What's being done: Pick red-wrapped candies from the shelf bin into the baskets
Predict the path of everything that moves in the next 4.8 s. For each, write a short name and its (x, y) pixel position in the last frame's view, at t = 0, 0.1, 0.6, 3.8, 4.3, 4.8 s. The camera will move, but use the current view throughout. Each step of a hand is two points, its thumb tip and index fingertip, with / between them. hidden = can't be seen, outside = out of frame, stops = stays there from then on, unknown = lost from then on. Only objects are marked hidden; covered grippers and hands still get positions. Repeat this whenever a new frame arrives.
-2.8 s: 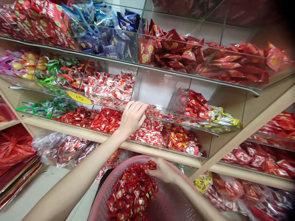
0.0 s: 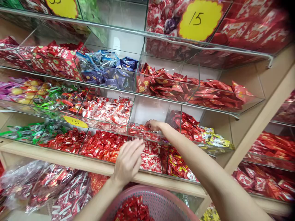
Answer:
handful of red-wrapped candies: hidden hidden (149, 121) (150, 126) (153, 121) (158, 118)
left hand: (139, 156)/(148, 146) (140, 170)/(150, 162) (130, 195)/(127, 188) unknown
right hand: (151, 131)/(146, 129) (152, 132)/(147, 129) (147, 124)/(148, 124) (142, 131)/(146, 129) (149, 121)/(152, 122) (158, 113)/(159, 114)

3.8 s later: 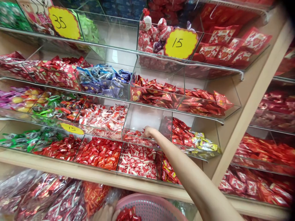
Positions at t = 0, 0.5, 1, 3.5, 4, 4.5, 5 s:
handful of red-wrapped candies: (144, 132) (147, 127) (151, 125) (150, 134) (150, 134) (150, 134) (151, 138)
right hand: (136, 137)/(141, 135) (144, 127)/(146, 128) (152, 120)/(152, 121) (146, 139)/(151, 138) unknown

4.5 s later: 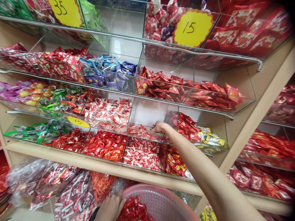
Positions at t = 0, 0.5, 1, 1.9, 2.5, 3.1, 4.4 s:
handful of red-wrapped candies: (154, 128) (157, 131) (148, 202) (153, 205) hidden hidden hidden
left hand: (123, 199)/(121, 190) (125, 196)/(123, 193) (123, 193)/(122, 199) (125, 195)/(122, 200) (125, 196)/(122, 201) (125, 196)/(123, 200) (124, 197)/(122, 199)
right hand: (149, 133)/(154, 131) (153, 136)/(154, 134) (151, 213)/(149, 205) (154, 212)/(154, 203) (156, 218)/(149, 202) (150, 155)/(151, 160) (159, 136)/(155, 130)

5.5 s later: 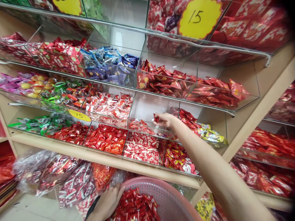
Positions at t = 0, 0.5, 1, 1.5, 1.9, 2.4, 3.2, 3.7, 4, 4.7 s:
handful of red-wrapped candies: (157, 118) (155, 120) (153, 123) (153, 124) (154, 124) (144, 118) (144, 121) (144, 121) (158, 112) (149, 190)
right hand: (155, 118)/(156, 117) (148, 122)/(152, 121) (147, 126)/(150, 125) (149, 135)/(148, 130) (151, 135)/(153, 130) (142, 123)/(143, 122) (142, 129)/(144, 126) (142, 128)/(143, 126) (154, 117)/(156, 117) (152, 198)/(149, 189)

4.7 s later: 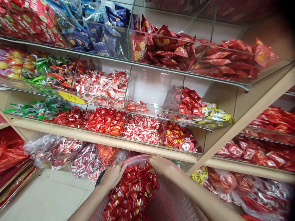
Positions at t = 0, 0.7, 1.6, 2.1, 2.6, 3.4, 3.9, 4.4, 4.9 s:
handful of red-wrapped candies: hidden hidden hidden hidden (140, 102) (147, 105) (145, 98) (140, 102) (141, 102)
right hand: (151, 171)/(148, 164) (151, 181)/(149, 173) (144, 164)/(145, 154) (137, 96)/(145, 97) (137, 102)/(140, 101) (140, 107)/(144, 107) (143, 103)/(145, 101) (142, 107)/(142, 106) (142, 107)/(142, 106)

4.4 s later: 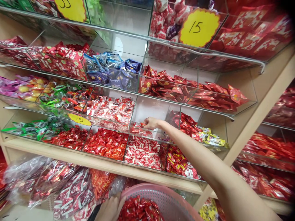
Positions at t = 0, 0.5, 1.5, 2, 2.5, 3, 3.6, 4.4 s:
handful of red-wrapped candies: (144, 125) (144, 125) (149, 126) (151, 124) (143, 123) (143, 124) (156, 117) (150, 200)
right hand: (145, 129)/(145, 128) (145, 130)/(145, 129) (151, 134)/(150, 129) (151, 129)/(152, 129) (137, 129)/(143, 129) (141, 132)/(147, 130) (151, 120)/(154, 121) (150, 206)/(147, 195)

